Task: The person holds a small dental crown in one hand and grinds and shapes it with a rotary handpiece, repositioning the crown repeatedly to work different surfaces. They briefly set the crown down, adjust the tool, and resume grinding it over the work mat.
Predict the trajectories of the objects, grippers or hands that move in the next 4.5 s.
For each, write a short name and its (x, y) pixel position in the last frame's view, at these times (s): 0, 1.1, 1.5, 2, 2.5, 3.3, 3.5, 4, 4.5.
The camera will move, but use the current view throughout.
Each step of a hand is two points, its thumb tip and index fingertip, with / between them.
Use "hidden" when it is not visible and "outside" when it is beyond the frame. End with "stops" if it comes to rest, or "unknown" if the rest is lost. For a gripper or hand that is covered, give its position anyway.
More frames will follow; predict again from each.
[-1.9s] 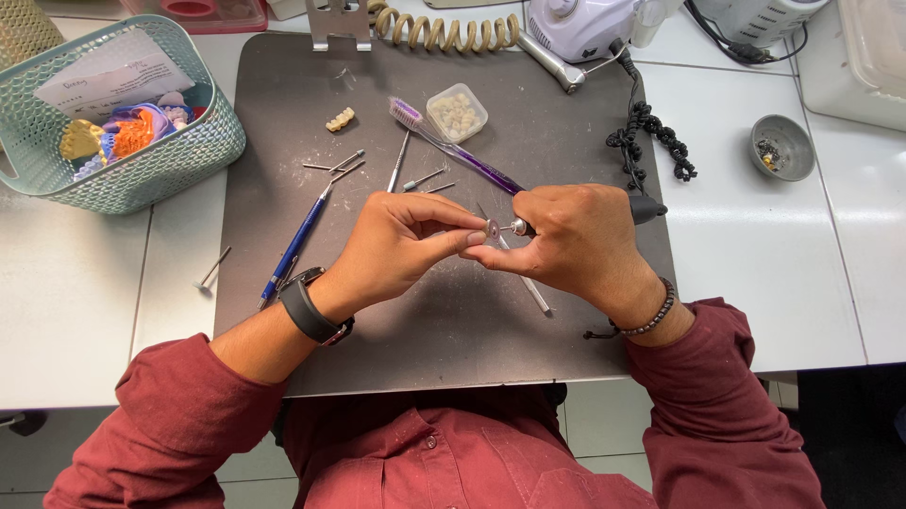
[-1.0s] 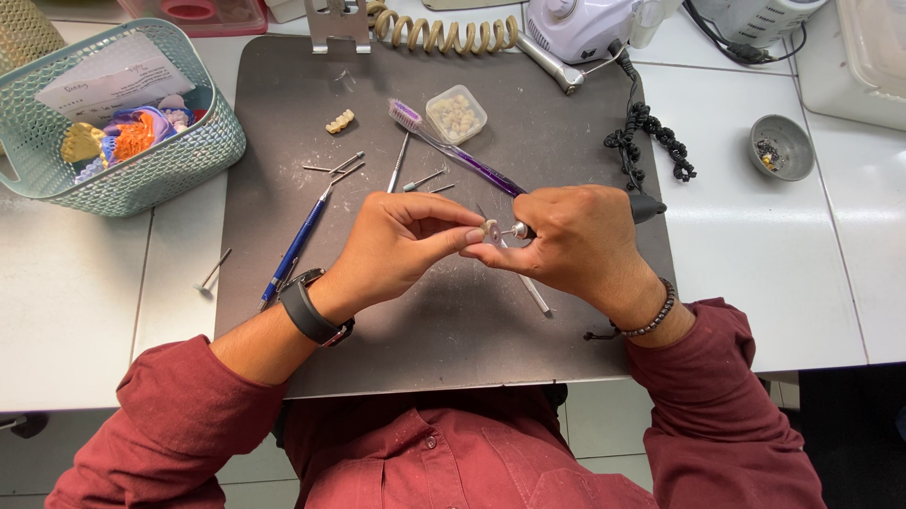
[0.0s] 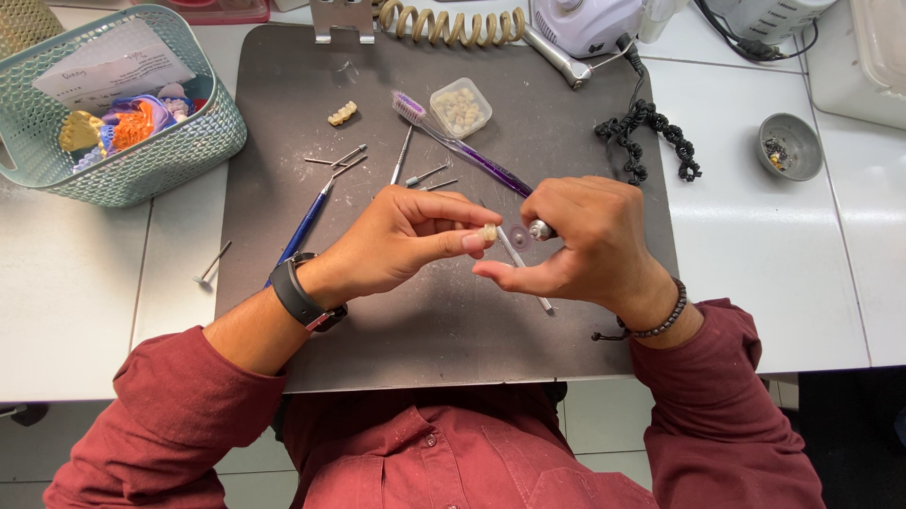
small ivory dental crown: (487, 233) (485, 264) (485, 265) (486, 261) (485, 263) (482, 276) stops
black rotary handpiece with grinding disc: (563, 222) (580, 230) (580, 230) (580, 231) (580, 231) (575, 235) stops
left hand: (476, 241)/(499, 222) (475, 269)/(494, 255) (475, 270)/(495, 256) (475, 265)/(495, 252) (476, 268)/(495, 252) (469, 283)/(491, 267) (468, 289)/(489, 271) stops
right hand: (479, 265)/(540, 231) (464, 289)/(559, 260) (464, 288)/(561, 259) (466, 285)/(558, 260) (467, 285)/(556, 259) (464, 298)/(553, 261) (465, 304)/(547, 265) stops

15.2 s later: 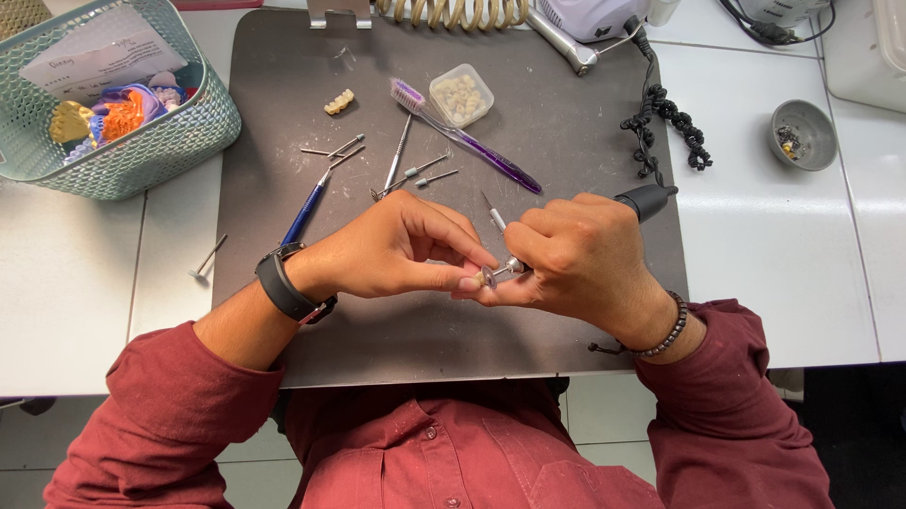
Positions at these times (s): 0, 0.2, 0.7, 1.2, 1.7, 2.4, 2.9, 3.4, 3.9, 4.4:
small ivory dental crown: (481, 279) (480, 277) (479, 219) (477, 216) (487, 211) (492, 230) stops
black rotary handpiece with grinding disc: (579, 235) (578, 234) (571, 243) (550, 240) (556, 233) (591, 216) stops
left hand: (468, 287)/(494, 269) (468, 284)/(493, 267) (467, 237)/(477, 211) (476, 226)/(468, 214) (476, 227)/(479, 204) (474, 246)/(486, 227) stops
right hand: (463, 301)/(545, 263) (461, 299)/(546, 264) (488, 250)/(537, 240) (488, 230)/(495, 210) (496, 217)/(500, 203) (468, 264)/(559, 240) stops

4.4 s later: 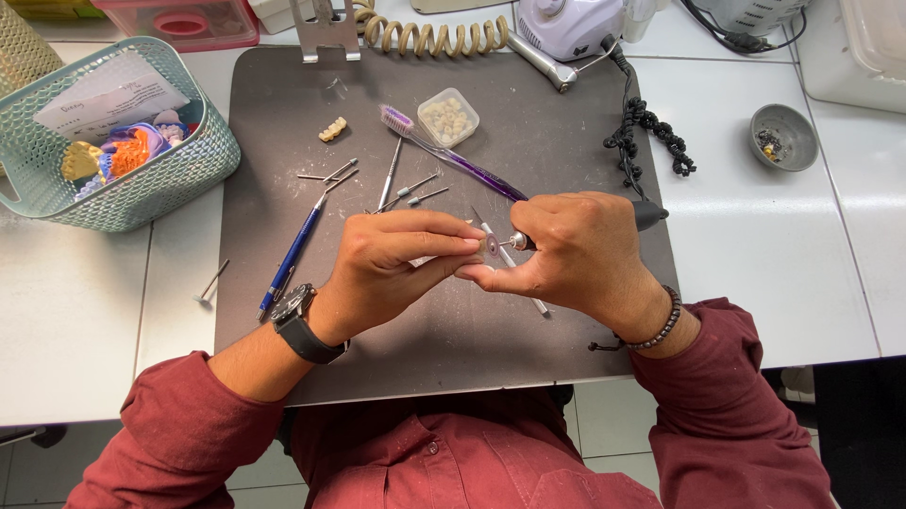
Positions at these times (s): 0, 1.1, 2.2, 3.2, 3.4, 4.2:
black rotary handpiece with grinding disc: (578, 228) (579, 228) (561, 260) (559, 223) (581, 223) (581, 231)
right hand: (465, 280)/(547, 252) (464, 278)/(552, 253) (493, 247)/(494, 227) (469, 273)/(541, 234) (465, 276)/(552, 244) (462, 284)/(551, 255)

